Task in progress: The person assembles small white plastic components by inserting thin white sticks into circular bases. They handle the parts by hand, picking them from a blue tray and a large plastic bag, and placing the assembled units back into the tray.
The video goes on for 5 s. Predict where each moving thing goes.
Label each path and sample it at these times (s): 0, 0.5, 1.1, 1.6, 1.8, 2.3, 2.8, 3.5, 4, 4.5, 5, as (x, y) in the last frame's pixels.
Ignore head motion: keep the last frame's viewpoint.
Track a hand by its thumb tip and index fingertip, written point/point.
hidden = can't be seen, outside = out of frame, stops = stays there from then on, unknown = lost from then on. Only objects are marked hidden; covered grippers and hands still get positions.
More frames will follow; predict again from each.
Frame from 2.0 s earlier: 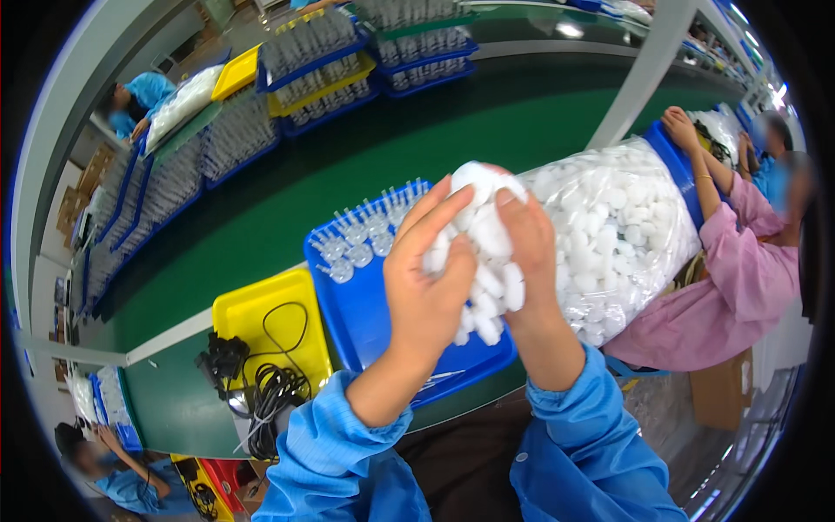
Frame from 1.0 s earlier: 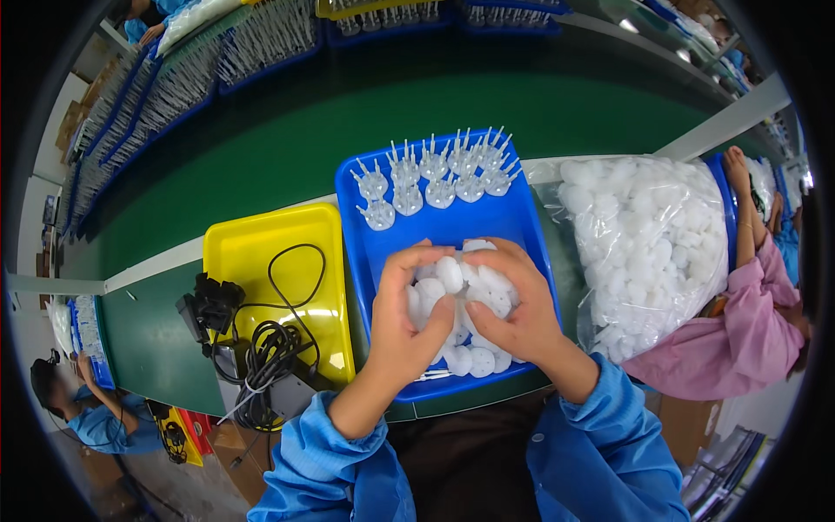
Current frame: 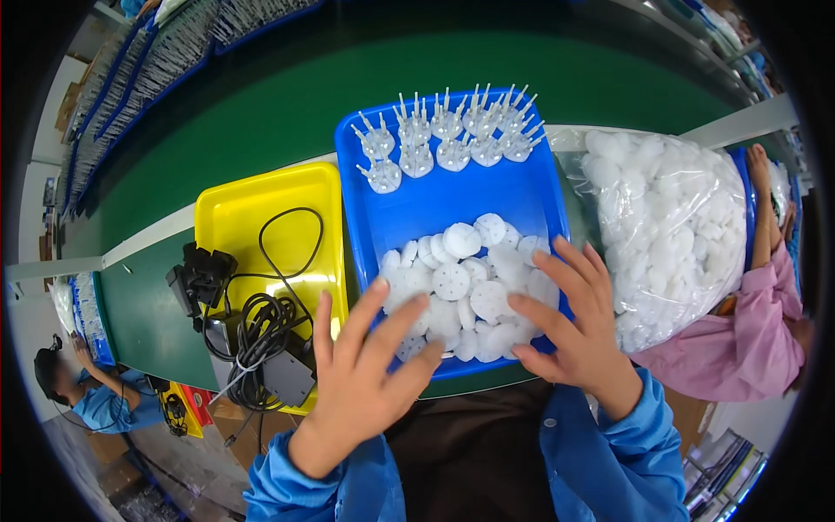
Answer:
bunch of white plastic discs: (463, 290) (466, 283) (464, 278) (462, 278) (463, 279) (462, 273) (465, 274) (458, 289) (444, 299) (469, 301) (475, 285)
thin white stick with metal tip: hidden hidden hidden hidden hidden hidden hidden (473, 216) (472, 279) (392, 303) (515, 213)
left hand: (435, 364)/(432, 340) (440, 360)/(447, 352) (451, 352)/(440, 356) (448, 355)/(436, 353) (449, 368)/(436, 360) (448, 387)/(440, 377) (448, 387)/(447, 376) (448, 369)/(449, 352) (471, 387)/(479, 383) (468, 391)/(478, 389) (436, 308)/(461, 244)
right hand: (510, 347)/(509, 299) (505, 357)/(508, 314) (496, 343)/(507, 305) (501, 346)/(509, 306) (498, 346)/(506, 304) (492, 344)/(502, 303) (480, 385)/(482, 376) (488, 225)/(483, 213) (475, 287)/(472, 272) (402, 312)/(406, 297) (525, 232)/(523, 220)

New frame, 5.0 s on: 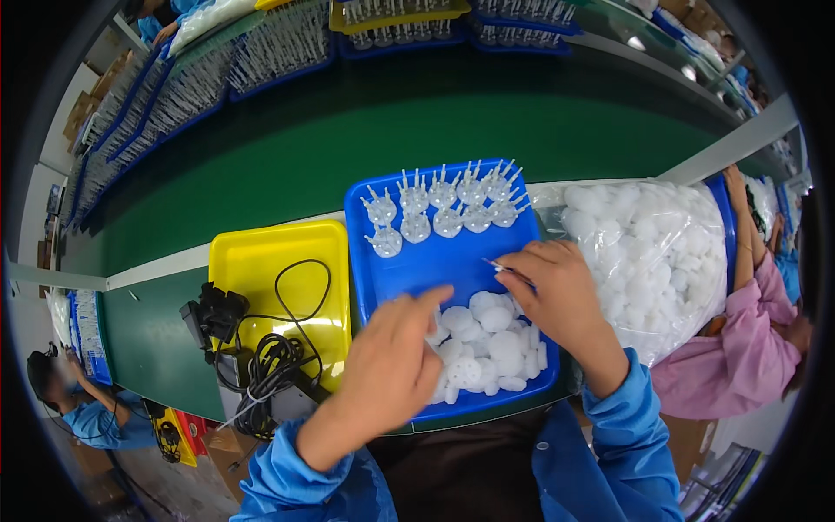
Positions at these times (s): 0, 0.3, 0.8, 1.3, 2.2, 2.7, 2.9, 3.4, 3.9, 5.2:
white perforated disc: hidden hidden (398, 315) (398, 310) (400, 294) stops
white perforated disc: hidden hidden hidden hidden (448, 374) (452, 370) (449, 371) (448, 371) (460, 381) (419, 355)
thin white stick with metal tip: (497, 266) (492, 273) (438, 296) (509, 340) (486, 379) (480, 377) (475, 375) (461, 367) hidden (448, 395)
thin white stick with metal tip: hidden (440, 271) (445, 278) (450, 286) (450, 286) (450, 286) (450, 286) (450, 286) (450, 286) (450, 368)
left hand: (428, 351)/(448, 296) (398, 306)/(422, 263) (395, 329)/(393, 313) (376, 334)/(390, 312) (454, 390)/(453, 352) (446, 383)/(448, 352) (443, 381)/(452, 351) (443, 389)/(446, 351) (448, 396)/(441, 395) (419, 367)/(412, 338)
right hand: (506, 282)/(504, 272) (502, 282)/(495, 270) (458, 301)/(453, 291) (514, 350)/(513, 332) (493, 389)/(492, 374) (480, 387)/(484, 372) (473, 387)/(481, 371) (462, 374)/(471, 360) (472, 394)/(468, 359) (470, 357)/(465, 353)

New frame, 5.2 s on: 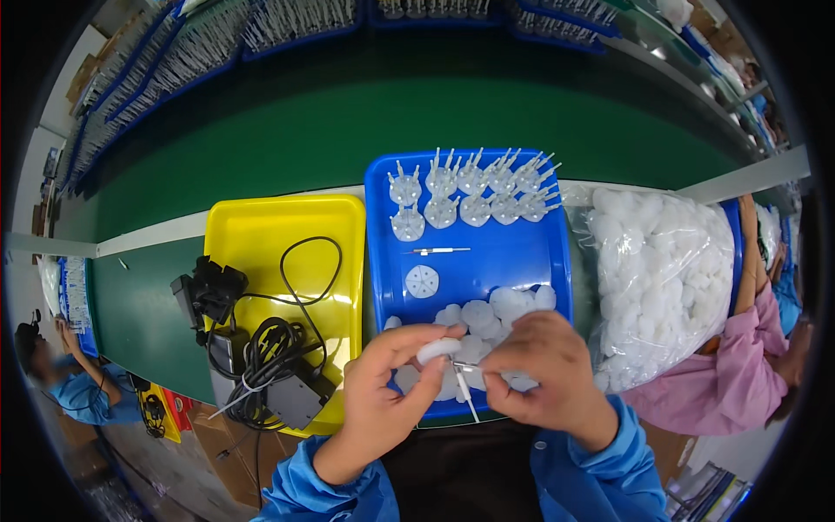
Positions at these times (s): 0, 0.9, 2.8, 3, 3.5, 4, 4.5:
white perforated disc: (438, 350) (449, 350) (430, 400) (414, 388) (448, 359) (455, 359) (445, 366)
thin white stick with metal tip: (466, 394) hidden (443, 426) (435, 415) (472, 402) (473, 391) (471, 401)
thin white stick with metal tip: (472, 367) (476, 358) (429, 430) (422, 417) (454, 408) (461, 398) (461, 396)
thin white stick with metal tip: (438, 251) (438, 251) (424, 251) (451, 276) (481, 374) (477, 366) (471, 359)
left hand: (436, 362)/(433, 332) (440, 359)/(456, 328) (438, 404)/(432, 385) (414, 382)/(420, 362) (449, 374)/(448, 340) (443, 374)/(455, 348) (437, 383)/(445, 349)
right hand: (491, 356)/(490, 352) (474, 372)/(480, 353) (451, 274)/(450, 262) (469, 281)/(465, 270) (490, 385)/(486, 369) (473, 379)/(481, 363) (472, 369)/(480, 357)

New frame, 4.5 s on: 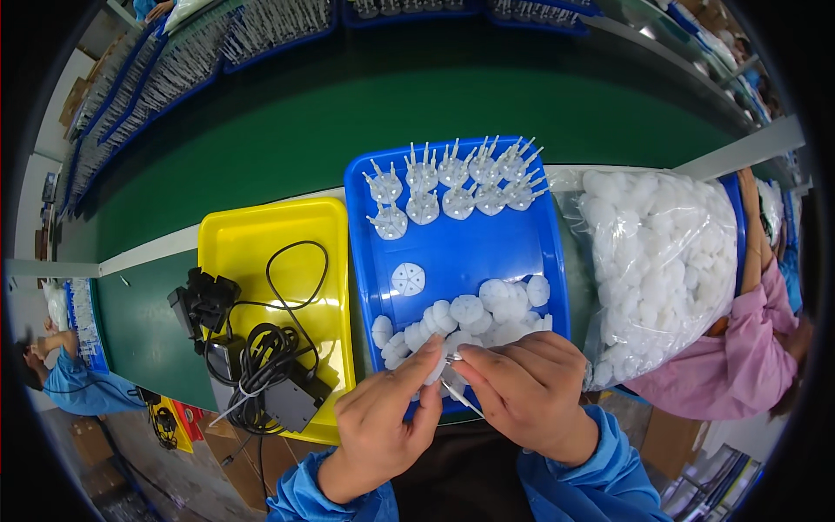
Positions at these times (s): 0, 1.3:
white perforated disc: (436, 364) (466, 385)
left hand: (429, 382)/(433, 347) (467, 398)/(460, 380)
right hand: (463, 366)/(469, 354) (476, 404)/(466, 360)

